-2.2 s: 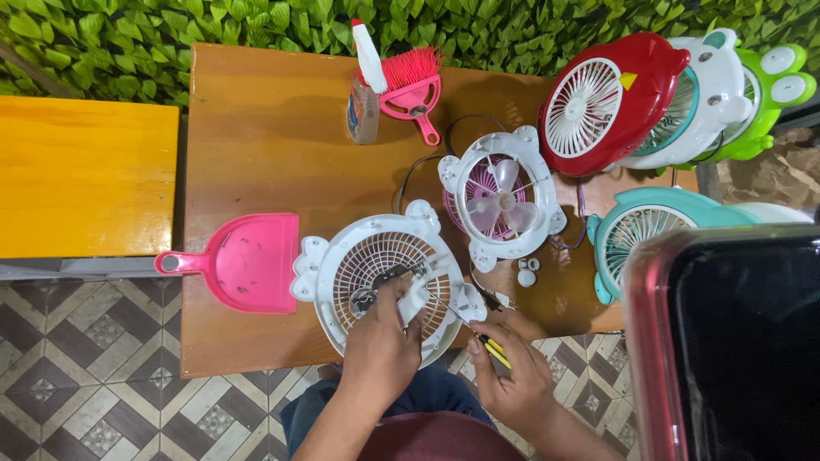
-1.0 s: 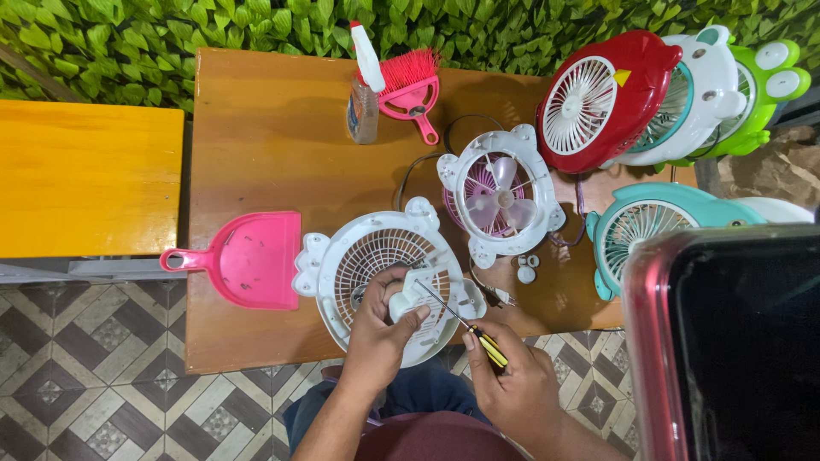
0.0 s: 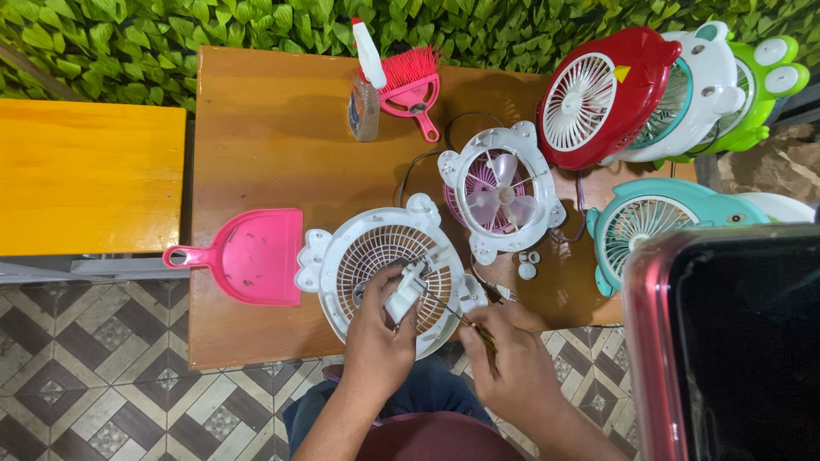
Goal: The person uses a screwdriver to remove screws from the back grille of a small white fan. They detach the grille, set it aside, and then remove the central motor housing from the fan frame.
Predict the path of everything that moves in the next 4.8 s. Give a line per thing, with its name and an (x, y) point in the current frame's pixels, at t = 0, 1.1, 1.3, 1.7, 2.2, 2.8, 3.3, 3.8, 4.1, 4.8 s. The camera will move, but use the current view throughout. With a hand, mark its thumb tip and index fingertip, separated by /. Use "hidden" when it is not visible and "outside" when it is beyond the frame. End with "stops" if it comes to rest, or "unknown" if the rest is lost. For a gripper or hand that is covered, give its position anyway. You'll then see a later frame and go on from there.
yellow and black screwdriver: (477, 330) (460, 312) (466, 312) (465, 318) (457, 313) (443, 322) (399, 306) (363, 296) (322, 259) (362, 274)
white slotted plastic motor housing: (406, 293) (390, 292) (384, 292) (385, 289) (390, 290) (374, 288) (322, 283) (246, 276) (221, 267) (211, 267)
left hand: (417, 305)/(398, 268) (398, 308)/(382, 266) (393, 305)/(377, 265) (387, 314)/(376, 266) (389, 317)/(384, 268) (378, 309)/(367, 263) (333, 297)/(315, 256) (275, 287)/(266, 245) (263, 274)/(258, 236) (222, 265)/(201, 241)
right hand: (467, 331)/(471, 319) (464, 313)/(456, 318) (454, 315)/(460, 310) (454, 321)/(453, 313) (457, 321)/(449, 312) (423, 320)/(433, 309) (382, 307)/(383, 293) (351, 299)/(357, 291) (335, 270)/(337, 262) (378, 290)/(367, 287)

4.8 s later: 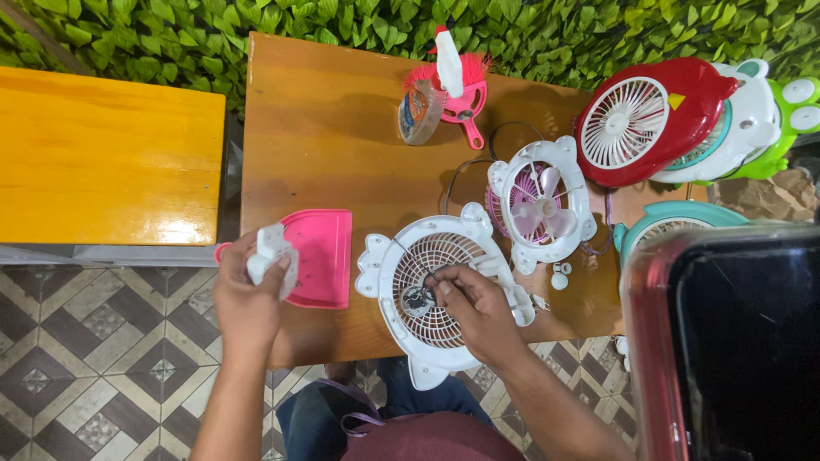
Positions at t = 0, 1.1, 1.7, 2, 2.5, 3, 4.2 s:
yellow and black screwdriver: (427, 274) (453, 295) (487, 286) (496, 291) (528, 315) (530, 317) (466, 291)
white slotted plastic motor housing: (273, 260) (410, 268) (417, 281) (404, 267) (407, 267) (414, 269) (382, 281)
left hand: (284, 259)/(263, 233) (404, 269)/(376, 240) (459, 304)/(461, 289) (447, 284)/(455, 280) (452, 279)/(457, 274) (458, 281)/(462, 273) (391, 280)/(394, 251)
right hand: (443, 290)/(430, 287) (443, 301)/(436, 302) (470, 291)/(461, 280) (500, 299)/(492, 296) (520, 317)/(510, 302) (518, 318)/(509, 303) (455, 293)/(460, 284)

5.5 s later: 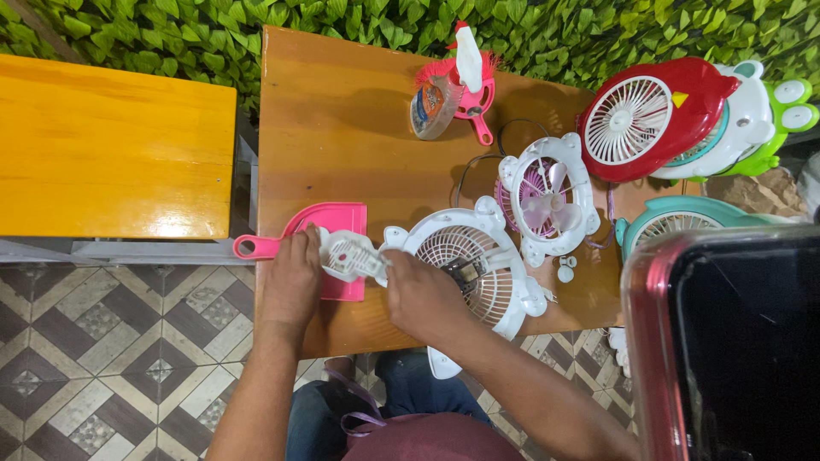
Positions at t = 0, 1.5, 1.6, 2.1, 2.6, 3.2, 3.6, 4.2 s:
white slotted plastic motor housing: (347, 256) (323, 261) (322, 260) (325, 258) (350, 199) (376, 189) (385, 186) (401, 189)
left hand: (310, 257)/(311, 223) (320, 269)/(314, 245) (320, 268)/(311, 246) (320, 266)/(312, 243) (343, 205)/(330, 194) (369, 191)/(361, 186) (375, 188)/(367, 183) (384, 193)/(384, 168)
right hand: (391, 276)/(388, 261) (365, 263)/(365, 254) (366, 253)/(366, 243) (387, 251)/(386, 241) (567, 277)/(565, 273) (574, 284)/(575, 275) (567, 280)/(569, 268) (563, 277)/(564, 270)

